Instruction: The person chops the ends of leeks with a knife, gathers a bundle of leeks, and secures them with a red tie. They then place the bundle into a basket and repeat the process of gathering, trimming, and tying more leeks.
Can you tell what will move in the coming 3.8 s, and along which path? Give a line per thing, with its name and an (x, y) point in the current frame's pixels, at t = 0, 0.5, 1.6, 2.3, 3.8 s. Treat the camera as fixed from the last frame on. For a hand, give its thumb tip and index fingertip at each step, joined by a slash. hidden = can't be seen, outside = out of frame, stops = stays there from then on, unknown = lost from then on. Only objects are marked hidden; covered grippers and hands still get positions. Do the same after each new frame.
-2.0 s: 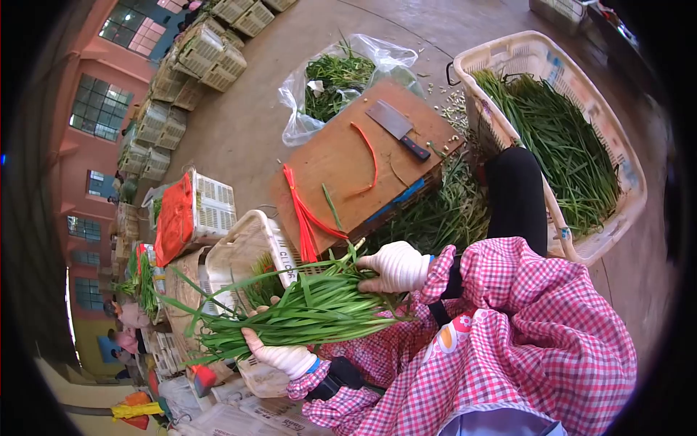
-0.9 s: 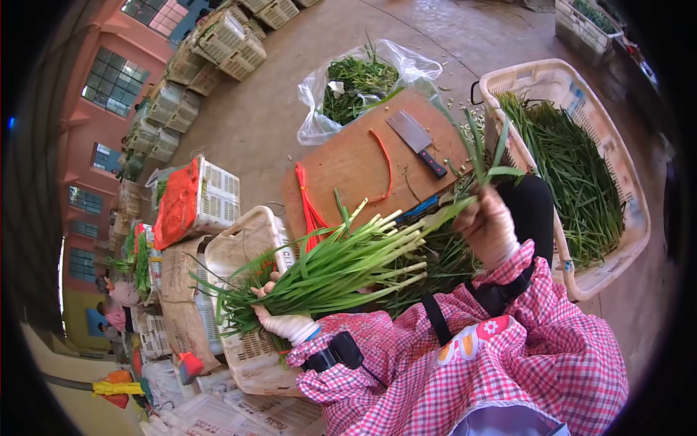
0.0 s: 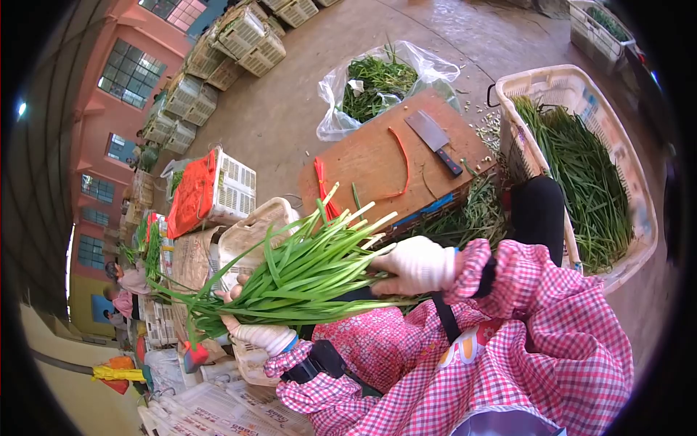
bunch of green leeks: (292, 280) (290, 281) (287, 290) (276, 289) (277, 284)
left hand: (222, 306)/(233, 292) (220, 305)/(225, 288) (226, 319)/(230, 305) (212, 331)/(222, 316) (207, 324)/(215, 307)
right hand: (377, 289)/(370, 272) (388, 259)/(378, 264) (367, 299)/(358, 295) (396, 302)/(376, 271) (415, 289)/(408, 296)

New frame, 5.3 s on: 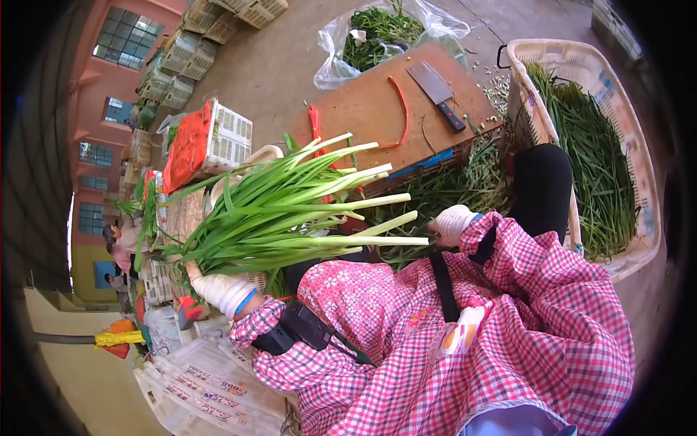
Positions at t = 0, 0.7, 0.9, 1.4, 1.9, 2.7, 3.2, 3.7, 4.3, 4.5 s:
bunch of green leeks: (272, 218) (280, 222) (282, 221) (270, 227) (270, 221) (267, 232) (262, 229) (229, 249) (271, 248) (280, 251)
left hand: (182, 253)/(197, 233) (187, 253)/(201, 235) (187, 252)/(203, 233) (181, 260)/(194, 240) (175, 256)/(190, 237) (190, 271)/(204, 251) (183, 273)/(197, 255) (161, 298)/(168, 282) (192, 277)/(203, 252) (197, 275)/(199, 252)
right hand: (439, 247)/(433, 231) (352, 234)/(339, 236) (351, 251)/(341, 246) (407, 240)/(390, 215) (315, 246)/(307, 243) (467, 222)/(466, 220) (471, 216)/(471, 211) (472, 215)/(473, 207) (340, 217)/(337, 224) (393, 234)/(384, 235)

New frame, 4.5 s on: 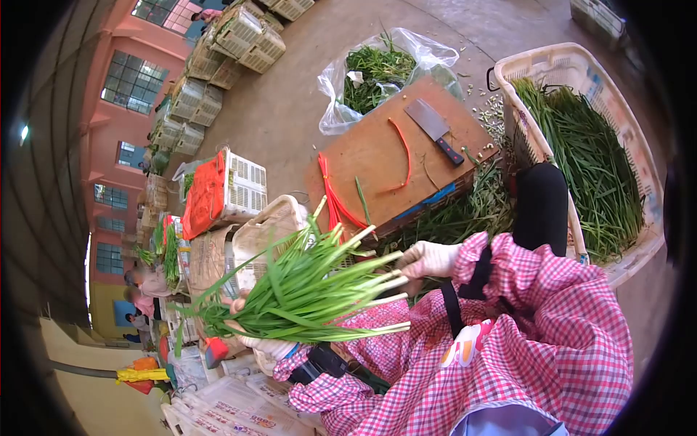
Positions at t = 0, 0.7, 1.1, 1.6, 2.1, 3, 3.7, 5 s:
bunch of green leeks: (303, 296) (315, 293) (316, 295) (306, 311) (311, 302) (303, 310) (302, 319) (316, 330)
left hand: (229, 321)/(230, 301) (238, 309)/(239, 287) (244, 316)/(242, 297) (234, 336)/(233, 320) (242, 331)/(233, 315) (228, 330)/(224, 309) (229, 346)/(223, 321) (229, 327)/(225, 308)
right hand: (401, 274)/(394, 276) (393, 284)/(386, 265) (380, 281)/(376, 278) (444, 255)/(437, 240) (373, 282)/(363, 255) (391, 291)/(384, 287) (379, 290)/(370, 273) (373, 294)/(367, 286)

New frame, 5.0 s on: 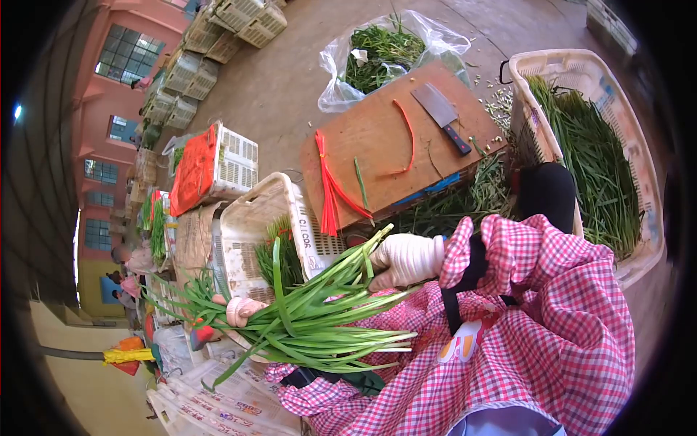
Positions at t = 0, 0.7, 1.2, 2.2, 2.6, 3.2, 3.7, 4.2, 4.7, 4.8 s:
bunch of green leeks: (309, 322) (313, 311) (313, 319) (292, 310) (303, 325) (310, 325) stops
left hand: (215, 317)/(211, 296) (227, 303)/(224, 292) (215, 310)/(233, 320) (210, 326)/(202, 304) (219, 328)/(212, 303) (216, 322)/(222, 319) (226, 319)/(232, 316) (239, 319)/(235, 308) (237, 312)/(237, 300) (233, 312)/(232, 293)
right hand: (375, 288)/(368, 278) (486, 257)/(486, 247) (375, 255)/(379, 276) (483, 261)/(491, 255) (389, 273)/(382, 255) (417, 253)/(417, 258) (389, 276)/(372, 254) (375, 283)/(361, 268) (399, 290)/(395, 284) (416, 294)/(414, 291)

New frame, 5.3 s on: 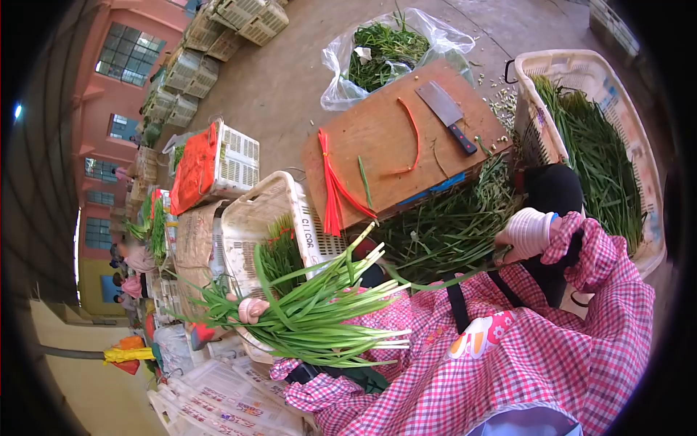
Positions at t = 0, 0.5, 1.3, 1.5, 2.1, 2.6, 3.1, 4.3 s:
bunch of green leeks: (316, 318) (329, 323) (327, 310) (324, 316) (307, 325) (298, 330) (311, 327) (310, 310)
left hand: (232, 317)/(238, 320) (237, 313)/(249, 313) (236, 310)/(241, 304) (237, 314)/(238, 291) (227, 329)/(222, 304) (225, 349)/(213, 325) (224, 345)/(216, 322) (241, 327)/(232, 313)
right hand: (503, 268)/(499, 252) (391, 265)/(380, 259) (413, 286)/(397, 269) (366, 283)/(360, 286) (503, 240)/(500, 252) (524, 186)/(514, 173) (387, 323)/(378, 316) (405, 309)/(398, 317)

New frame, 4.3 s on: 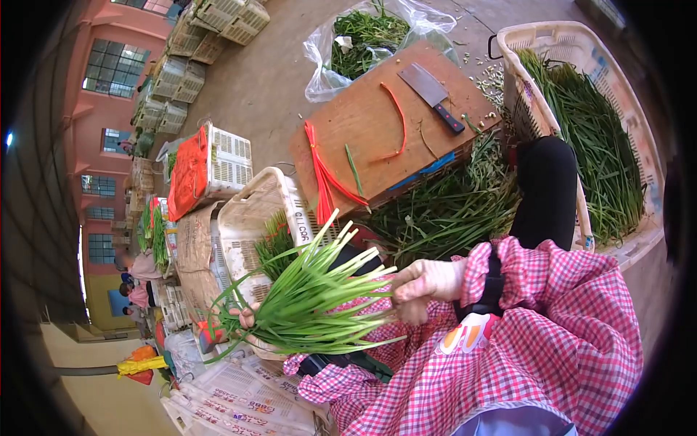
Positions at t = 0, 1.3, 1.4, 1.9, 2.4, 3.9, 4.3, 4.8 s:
bunch of green leeks: (307, 303) (301, 305) (296, 303) (297, 310) (296, 316) (299, 319) (306, 324) (300, 313)
left hand: (240, 326)/(231, 312) (237, 317)/(238, 318) (233, 317)/(234, 320) (225, 323)/(229, 327) (227, 319)/(226, 327) (224, 330)/(211, 309) (218, 335)/(209, 313) (221, 313)/(215, 292)
right hand: (397, 297)/(392, 304) (437, 291)/(428, 284) (466, 273)/(459, 266) (402, 280)/(375, 246) (465, 240)/(460, 225) (494, 225)/(492, 215) (382, 265)/(373, 248) (372, 259)/(372, 259)

